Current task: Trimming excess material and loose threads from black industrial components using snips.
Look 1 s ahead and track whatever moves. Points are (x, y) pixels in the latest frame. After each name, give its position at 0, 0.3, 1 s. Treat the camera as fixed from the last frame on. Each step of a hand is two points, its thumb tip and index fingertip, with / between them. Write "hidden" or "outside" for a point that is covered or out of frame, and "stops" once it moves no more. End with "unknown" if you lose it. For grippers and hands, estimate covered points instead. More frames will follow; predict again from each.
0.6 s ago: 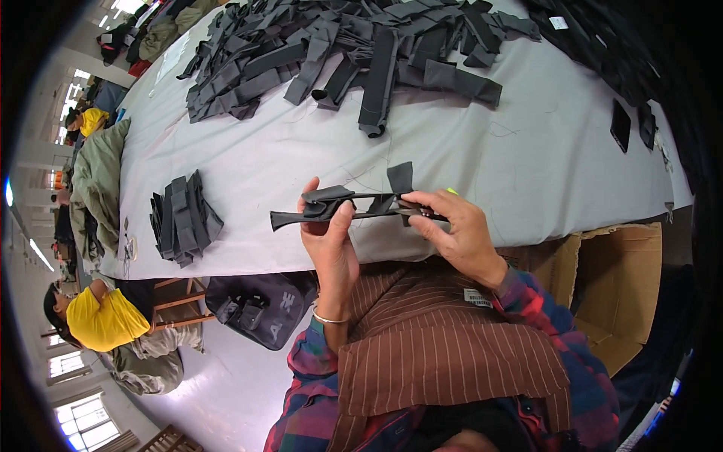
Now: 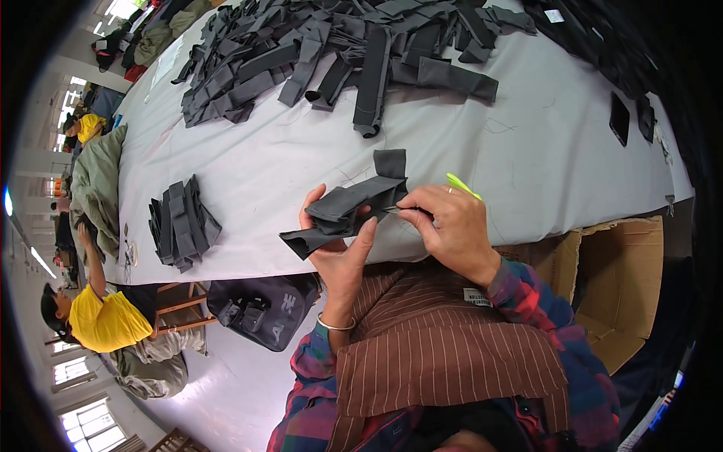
snips with neon yellow handles: (454, 193) (472, 218) (455, 199)
right hand: (405, 213)/(411, 206) (398, 211)/(396, 201) (392, 210)/(389, 206)

